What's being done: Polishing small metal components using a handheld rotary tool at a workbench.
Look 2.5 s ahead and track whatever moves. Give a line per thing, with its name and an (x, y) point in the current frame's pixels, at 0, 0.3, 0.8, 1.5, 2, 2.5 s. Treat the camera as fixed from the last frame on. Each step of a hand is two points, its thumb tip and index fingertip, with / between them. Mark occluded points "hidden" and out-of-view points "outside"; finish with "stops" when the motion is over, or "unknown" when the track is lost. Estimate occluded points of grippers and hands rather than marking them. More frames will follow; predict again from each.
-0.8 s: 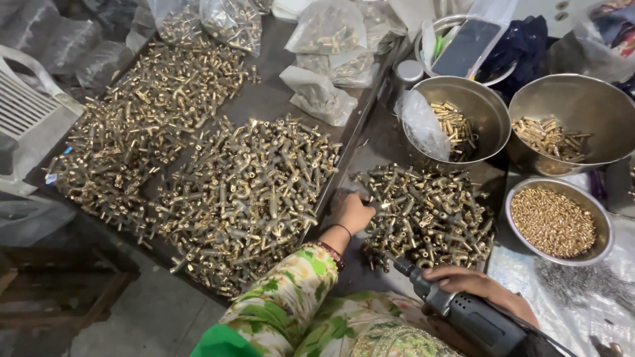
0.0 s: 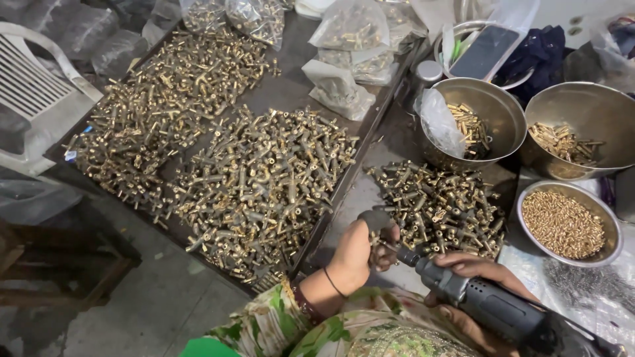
handheld rotary tool: (493, 305) (498, 315) (500, 321) (504, 321) (494, 314) (491, 315)
left hand: (382, 216)/(390, 236) (377, 213)/(391, 244) (375, 225)/(387, 236) (360, 234)/(369, 218) (359, 226)/(367, 213) (371, 230)/(379, 219)
right hand: (450, 308)/(457, 272) (452, 317)/(459, 283) (451, 320)/(458, 287) (464, 318)/(475, 287) (457, 319)/(463, 281) (452, 318)/(459, 283)

